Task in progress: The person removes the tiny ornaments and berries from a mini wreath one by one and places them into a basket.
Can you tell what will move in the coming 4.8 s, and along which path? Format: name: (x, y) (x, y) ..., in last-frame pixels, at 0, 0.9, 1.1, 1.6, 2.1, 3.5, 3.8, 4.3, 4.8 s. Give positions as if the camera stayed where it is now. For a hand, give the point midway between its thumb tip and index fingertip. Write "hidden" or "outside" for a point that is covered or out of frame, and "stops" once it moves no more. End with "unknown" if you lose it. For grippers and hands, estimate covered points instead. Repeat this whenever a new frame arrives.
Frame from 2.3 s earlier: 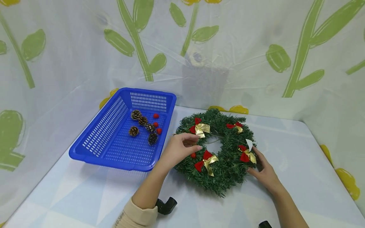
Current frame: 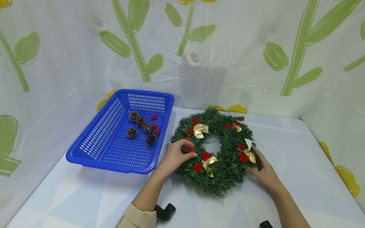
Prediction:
small red berry: (192, 151) (197, 147) (197, 147) (188, 128) (174, 111) (155, 116) (158, 118) (157, 121) (159, 124)
left hand: (195, 151) (199, 148) (200, 147) (192, 128) (176, 112) (154, 118) (157, 119) (156, 122) (156, 118)

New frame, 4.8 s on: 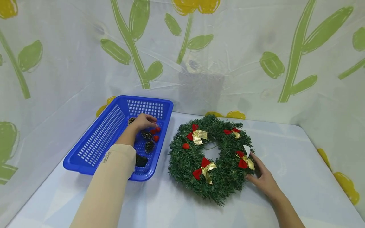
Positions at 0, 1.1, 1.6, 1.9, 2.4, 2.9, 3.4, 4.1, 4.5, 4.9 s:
left hand: (155, 124) (156, 107) (162, 105) (164, 105) (172, 112) (178, 122) (182, 127) (188, 131) (192, 135) (189, 136)

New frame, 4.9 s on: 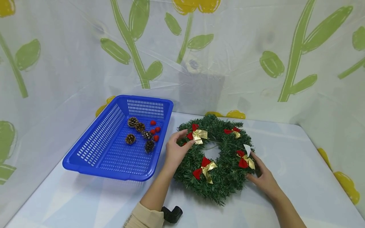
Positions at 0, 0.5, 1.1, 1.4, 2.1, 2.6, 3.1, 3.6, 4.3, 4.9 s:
small red berry: (186, 146) (186, 146) (186, 149) (185, 148) (185, 141) (185, 140) (188, 140) (189, 139) (186, 137) (180, 133)
left hand: (189, 136) (187, 142) (188, 148) (189, 148) (187, 140) (187, 140) (190, 140) (192, 139) (189, 136) (183, 133)

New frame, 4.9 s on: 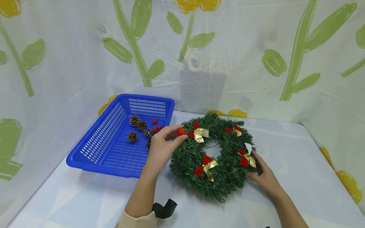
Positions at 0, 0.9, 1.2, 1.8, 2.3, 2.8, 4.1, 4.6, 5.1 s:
small red berry: (181, 132) (166, 127) (159, 125) (155, 124) (152, 123) (149, 124) (131, 117) (122, 122) (129, 127)
left hand: (184, 132) (167, 126) (161, 125) (157, 124) (153, 125) (151, 126) (130, 119) (124, 124) (127, 127)

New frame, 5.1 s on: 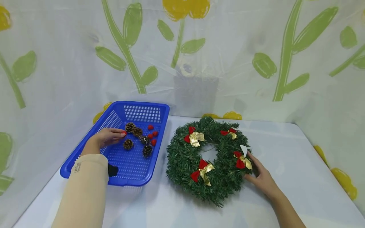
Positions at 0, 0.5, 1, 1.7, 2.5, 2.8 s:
left hand: (123, 133) (125, 138) (124, 137) (126, 124) (132, 104) (133, 96)

